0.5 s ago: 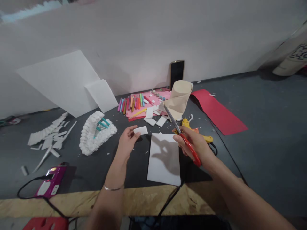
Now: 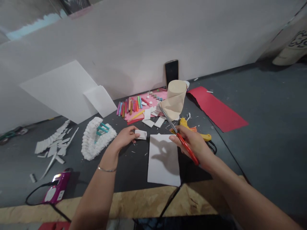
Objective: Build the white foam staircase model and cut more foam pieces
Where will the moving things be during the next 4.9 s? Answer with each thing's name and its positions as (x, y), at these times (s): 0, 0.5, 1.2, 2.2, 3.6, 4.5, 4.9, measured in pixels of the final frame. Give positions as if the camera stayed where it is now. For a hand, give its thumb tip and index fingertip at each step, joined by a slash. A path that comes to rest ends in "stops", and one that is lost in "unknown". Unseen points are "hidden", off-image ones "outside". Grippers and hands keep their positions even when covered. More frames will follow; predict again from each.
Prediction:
red-handled scissors: (178, 135) (177, 133) (186, 127) hidden (178, 134) (181, 134) (178, 135)
small white foam rectangle: (147, 114) (147, 114) (167, 133) (160, 142) stops
left hand: (141, 136)/(140, 134) (148, 115)/(146, 117) (159, 140)/(163, 139) (155, 139)/(156, 137) (155, 145)/(156, 139) (158, 144)/(158, 140) (157, 143)/(158, 141)
right hand: (169, 138)/(174, 137) (170, 134)/(173, 134) (175, 128)/(177, 127) unknown

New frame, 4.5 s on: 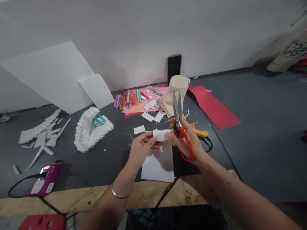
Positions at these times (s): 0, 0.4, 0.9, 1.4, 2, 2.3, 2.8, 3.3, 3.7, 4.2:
red-handled scissors: (181, 128) (178, 129) (177, 127) (179, 128) (178, 126) (181, 126) (168, 139) (168, 140) (168, 140) (170, 136)
small white foam rectangle: (162, 135) (160, 137) (159, 135) (160, 135) (159, 135) (151, 129) (142, 123) (144, 124) (145, 124) (132, 122)
left hand: (157, 137)/(157, 133) (156, 136)/(157, 135) (154, 135)/(155, 135) (157, 137)/(153, 139) (156, 138)/(153, 139) (149, 133)/(146, 134) (140, 129)/(138, 132) (142, 130)/(139, 134) (141, 129)/(139, 134) (132, 126)/(130, 127)
right hand: (165, 135)/(170, 123) (164, 136)/(169, 123) (164, 135)/(167, 124) (166, 134)/(169, 124) (165, 134)/(169, 123) (168, 130)/(171, 122) (160, 145)/(162, 133) (158, 146)/(161, 135) (159, 145)/(162, 138) (161, 140)/(165, 135)

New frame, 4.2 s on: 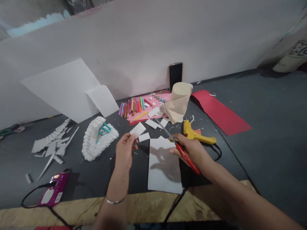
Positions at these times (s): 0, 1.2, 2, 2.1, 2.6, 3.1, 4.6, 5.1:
red-handled scissors: (176, 144) (179, 139) (179, 140) (178, 140) (185, 133) (187, 134) (185, 136) (182, 137)
small white foam rectangle: (138, 130) (144, 138) stops
small white foam rectangle: (152, 124) (152, 123) (142, 138) (141, 139) (164, 140) (167, 143) (166, 146) (164, 146)
left hand: (138, 134)/(136, 135) (147, 125)/(152, 122) (141, 144)/(144, 136) (140, 143)/(142, 135) (157, 145)/(159, 134) (163, 149)/(159, 136) (159, 147)/(158, 139) (157, 148)/(157, 142)
right hand: (167, 149)/(171, 143) (170, 142)/(173, 136) (170, 144)/(173, 137) (170, 145)/(173, 137) (171, 143)/(176, 132) (173, 142)/(176, 131) (173, 146)/(175, 132) (170, 147)/(172, 133)

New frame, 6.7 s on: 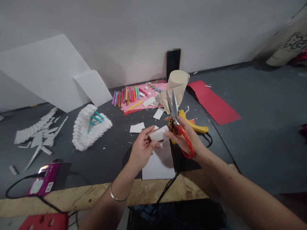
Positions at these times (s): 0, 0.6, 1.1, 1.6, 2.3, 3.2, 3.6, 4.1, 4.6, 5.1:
red-handled scissors: (177, 125) (179, 124) (174, 132) (167, 137) (167, 137) (177, 123) (181, 121) (186, 117) (185, 121) (182, 122)
small white foam rectangle: (159, 134) (159, 134) (144, 125) (142, 124) (140, 125) (141, 123) (136, 127) stops
small white foam rectangle: (158, 114) (158, 114) (158, 114) (158, 114) (158, 114) (158, 114) (161, 112) (162, 121) (165, 126) (162, 128)
left hand: (159, 140)/(155, 127) (156, 137)/(156, 130) (142, 130)/(140, 124) (140, 129)/(138, 123) (138, 128)/(135, 122) (137, 122)/(137, 122) (158, 115)/(156, 115) (157, 122)/(153, 120) (162, 132)/(160, 123) (156, 130)/(155, 120)
right hand: (164, 133)/(168, 122) (164, 133)/(168, 122) (162, 138)/(166, 125) (158, 143)/(162, 133) (159, 140)/(163, 135) (169, 125)/(170, 122) (172, 122)/(173, 117) (173, 120)/(175, 112) (170, 126)/(174, 117) (168, 129)/(171, 120)

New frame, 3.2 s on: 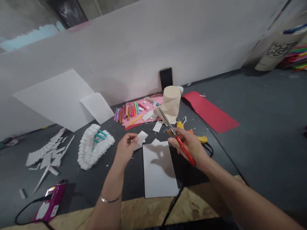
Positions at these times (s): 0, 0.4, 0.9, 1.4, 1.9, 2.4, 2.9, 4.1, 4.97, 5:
red-handled scissors: (176, 136) (178, 134) (182, 131) (182, 134) (180, 136) (181, 136) (180, 136) (169, 149) (170, 146) (171, 146)
small white foam rectangle: (141, 139) (137, 144) (137, 144) (137, 144) (137, 144) (137, 144) (137, 144) hidden hidden hidden
small white foam rectangle: (157, 127) (160, 126) (160, 136) (163, 141) (161, 143) (162, 144) (162, 143) (144, 135) (132, 141) (133, 141)
left hand: (138, 137)/(138, 138) (158, 129)/(156, 128) (156, 137)/(153, 135) (162, 146)/(159, 138) (155, 146)/(154, 136) (155, 146)/(158, 142) (157, 146)/(157, 144) (141, 139)/(140, 141) (129, 141)/(128, 138) (129, 141)/(128, 138)
right hand: (167, 139)/(169, 135) (169, 136)/(171, 131) (171, 135)/(172, 126) (168, 140)/(172, 131) (167, 143)/(169, 134) (167, 144)/(170, 133) (165, 143)/(170, 133) (159, 154)/(163, 144) (162, 151)/(166, 143) (162, 151)/(166, 143)

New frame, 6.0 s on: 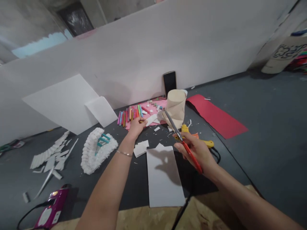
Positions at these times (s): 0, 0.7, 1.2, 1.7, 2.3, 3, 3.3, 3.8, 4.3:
red-handled scissors: (182, 141) (188, 139) (186, 143) (185, 142) (185, 142) (186, 142) (186, 141) (176, 153) (174, 155)
small white foam rectangle: (151, 119) (158, 140) (165, 152) (168, 152) (167, 150) (166, 150) (159, 147) (146, 141) (148, 141)
left hand: (148, 122)/(146, 122) (154, 143)/(151, 142) (163, 154)/(161, 149) (164, 156)/(163, 148) (164, 157)/(161, 145) (161, 154)/(159, 147) (153, 149)/(152, 146) (143, 146)/(141, 145) (145, 146)/(142, 144)
right hand: (173, 144)/(174, 138) (175, 143)/(177, 135) (172, 149)/(174, 140) (172, 152)/(174, 140) (171, 151)/(173, 140) (172, 150)/(175, 139) (173, 148)/(175, 139) (167, 160)/(169, 148) (166, 161)/(169, 151)

